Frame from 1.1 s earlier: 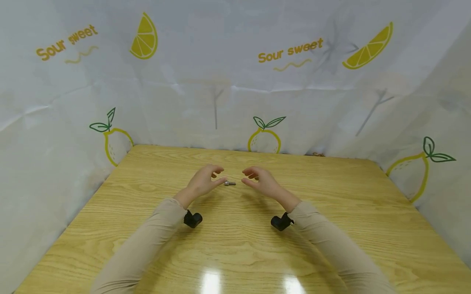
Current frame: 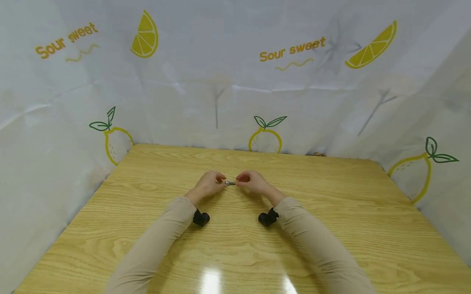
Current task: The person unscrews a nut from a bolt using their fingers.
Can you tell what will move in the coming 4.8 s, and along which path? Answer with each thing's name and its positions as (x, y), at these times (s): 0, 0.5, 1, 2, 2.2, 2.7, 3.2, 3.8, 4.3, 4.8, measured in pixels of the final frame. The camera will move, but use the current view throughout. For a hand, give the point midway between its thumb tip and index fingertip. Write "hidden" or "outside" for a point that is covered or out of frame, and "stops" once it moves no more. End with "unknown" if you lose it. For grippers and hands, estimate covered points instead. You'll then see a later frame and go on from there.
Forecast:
silver metal bolt: (230, 183) (230, 183) (230, 185) (233, 183) (234, 182) (238, 178) (242, 177) (247, 181) stops
small silver nut: (228, 183) (228, 183) (229, 185) (231, 183) (232, 182) (236, 178) (240, 177) (245, 181) stops
left hand: (232, 182) (233, 183) (234, 185) (236, 184) (238, 184) (241, 179) (245, 179) (249, 182) stops
right hand: (242, 182) (240, 185) (238, 187) (244, 184) (244, 184) (248, 180) (252, 180) (257, 183) (252, 185) (252, 185)

